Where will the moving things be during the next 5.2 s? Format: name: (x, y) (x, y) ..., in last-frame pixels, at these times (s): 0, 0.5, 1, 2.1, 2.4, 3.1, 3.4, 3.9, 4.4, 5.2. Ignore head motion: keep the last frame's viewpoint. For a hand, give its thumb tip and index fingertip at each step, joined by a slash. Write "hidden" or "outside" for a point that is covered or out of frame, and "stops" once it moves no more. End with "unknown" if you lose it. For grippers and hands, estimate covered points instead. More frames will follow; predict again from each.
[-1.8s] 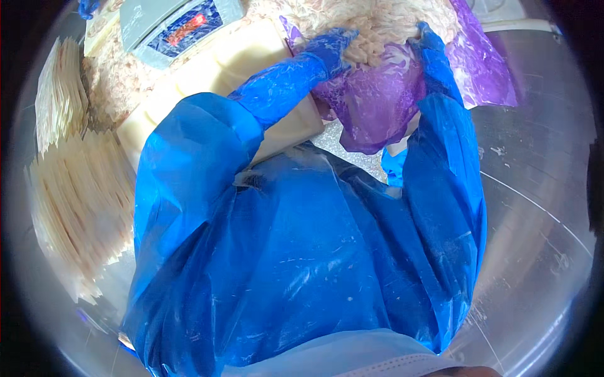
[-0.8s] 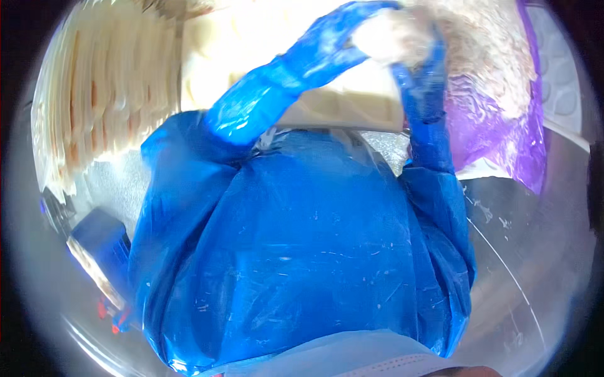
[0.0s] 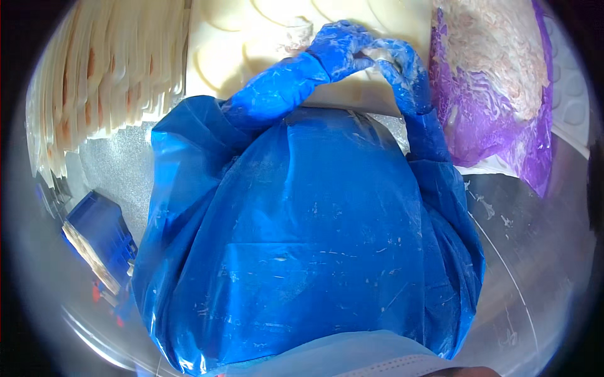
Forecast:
clump of raw chicken pieces: (307, 40) (329, 54) (329, 54) (329, 54) (329, 54) (283, 50) (326, 56) (306, 61) stops
left hand: (369, 64)/(373, 40) (368, 4)/outside (370, 1)/outside (379, 22)/(400, 2) (323, 2)/outside (342, 70)/(344, 49) (338, 53)/(337, 35) (347, 12)/(357, 7) (318, 12)/outside (263, 36)/(263, 20)
right hand: (381, 62)/(383, 42) (433, 20)/(431, 10) (415, 16)/(415, 13) (383, 41)/(401, 16) (387, 28)/(401, 6) (350, 63)/(349, 46) (352, 51)/(361, 39) (404, 30)/(406, 26) (348, 49)/(353, 19) (280, 39)/(284, 24)

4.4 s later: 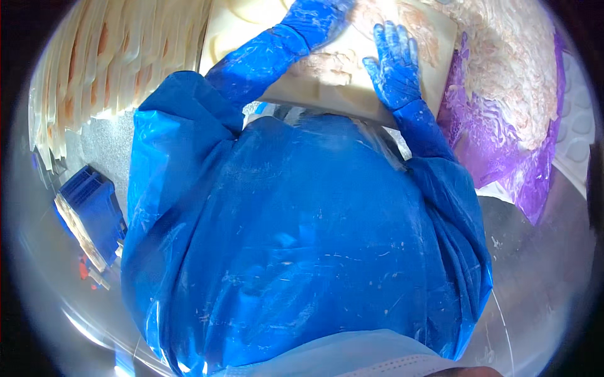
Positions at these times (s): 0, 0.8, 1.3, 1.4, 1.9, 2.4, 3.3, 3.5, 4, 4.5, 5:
clump of raw chicken pieces: (327, 66) (327, 66) (293, 64) (290, 59) (312, 55) (312, 55) (327, 63) (337, 72) (344, 67) stops
left hand: (341, 16)/outside (283, 33)/(286, 17) (273, 43)/(269, 23) (261, 47)/(264, 29) outside (297, 15)/outside (317, 50)/(313, 32) (314, 58)/(313, 44) (229, 8)/outside (247, 5)/outside (306, 28)/outside
right hand: (366, 57)/(376, 28) (300, 38)/(306, 23) (295, 49)/(296, 34) (298, 41)/(301, 24) (340, 18)/(336, 6) (316, 34)/(323, 2) (337, 68)/(339, 63) (327, 55)/(328, 40) (305, 4)/outside (272, 15)/(264, 3) (344, 49)/(332, 41)

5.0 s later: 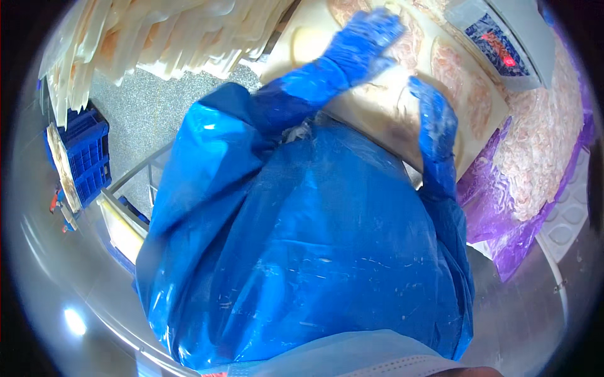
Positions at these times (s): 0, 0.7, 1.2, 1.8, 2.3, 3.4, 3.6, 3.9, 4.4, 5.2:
clump of raw chicken pieces: (394, 96) (394, 96) (394, 96) (406, 113) (417, 106) (437, 148) stops
left hand: (395, 60)/(402, 24) (391, 27)/outside (380, 0)/outside (368, 92)/(378, 77) (399, 111)/(409, 99) (404, 116)/(428, 92) (408, 118)/(427, 91) (412, 137)/(439, 107) (402, 151)/(434, 129) (408, 156)/(443, 137)
right hand: (422, 98)/(414, 85) (427, 133)/(421, 121) (431, 136)/(428, 125) (410, 136)/(414, 124) (434, 114)/(426, 102) (403, 158)/(412, 137) (403, 154)/(414, 131) (411, 163)/(419, 141) (495, 124)/(501, 124) (508, 180)/(515, 173)

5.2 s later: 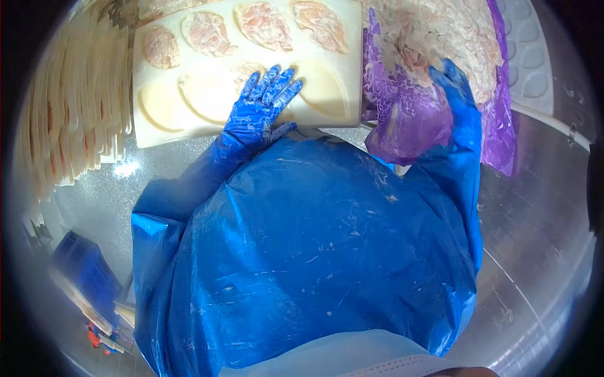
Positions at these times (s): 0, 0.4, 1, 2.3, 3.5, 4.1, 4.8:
pale raw chicken piece: hidden (405, 41) (336, 85) (314, 90) (301, 88) stops
left hand: (290, 123)/(303, 80) (291, 122)/(303, 81) (279, 97)/(284, 65) (311, 64)/(318, 59) (315, 112)/(329, 73) (297, 98)/(313, 72) (248, 91)/(253, 72)
right hand: (432, 71)/(437, 60) (407, 44)/(418, 31) (345, 66)/(332, 55) (322, 95)/(338, 66) (364, 87)/(363, 68) (349, 52)/(349, 33) (266, 73)/(262, 47)

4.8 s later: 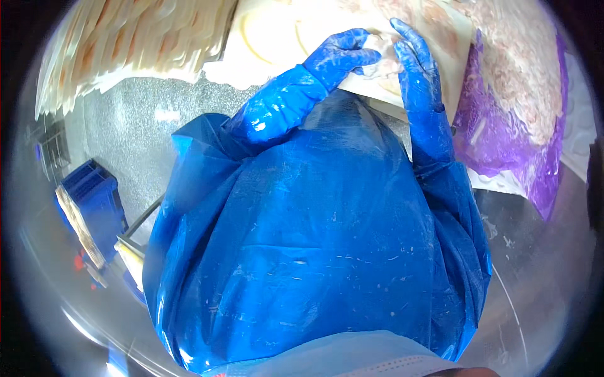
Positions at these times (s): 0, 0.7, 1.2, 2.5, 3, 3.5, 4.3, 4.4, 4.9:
handful of raw chicken: (381, 55) (347, 38) (340, 58) (391, 73) stops
left hand: (375, 57)/(380, 42) (307, 62)/(311, 40) (335, 49)/(349, 25) (354, 78)/(361, 40) (387, 95)/(399, 58) outside (387, 105)/(409, 72) (388, 105)/(413, 73) (385, 94)/(397, 57)
right hand: (398, 48)/(396, 24) (392, 3)/outside (343, 68)/(354, 39) (387, 83)/(399, 51) (383, 111)/(381, 84) (415, 102)/(427, 76) (407, 105)/(427, 77) (411, 88)/(429, 61) (414, 66)/(431, 41)

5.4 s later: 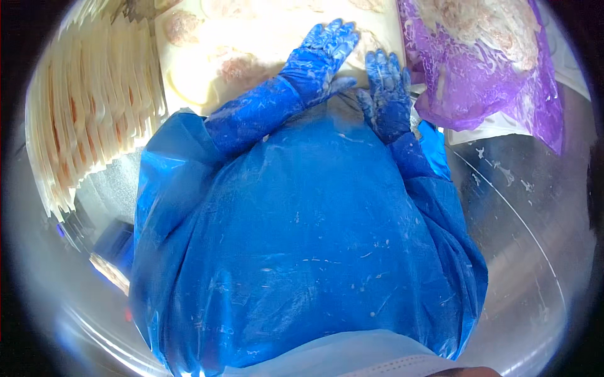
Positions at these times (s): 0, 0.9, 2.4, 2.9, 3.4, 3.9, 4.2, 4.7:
pink raw chicken piece: hidden (442, 16) (183, 98) (217, 86) (205, 83) (193, 80) stops
left hand: (356, 79)/(360, 35) (372, 10)/outside (184, 115)/(172, 98) (206, 76)/(206, 63) (221, 74)/(217, 56) (254, 63)/(229, 38) (235, 85)/(216, 59) (264, 61)/(241, 30)
right hand: (358, 91)/(371, 55) (449, 16)/(455, 5) (212, 41)/(193, 24) (217, 60)/(208, 61) (246, 88)/(232, 87) (282, 89)/(273, 87) (307, 69)/(300, 65) (277, 78)/(265, 45)

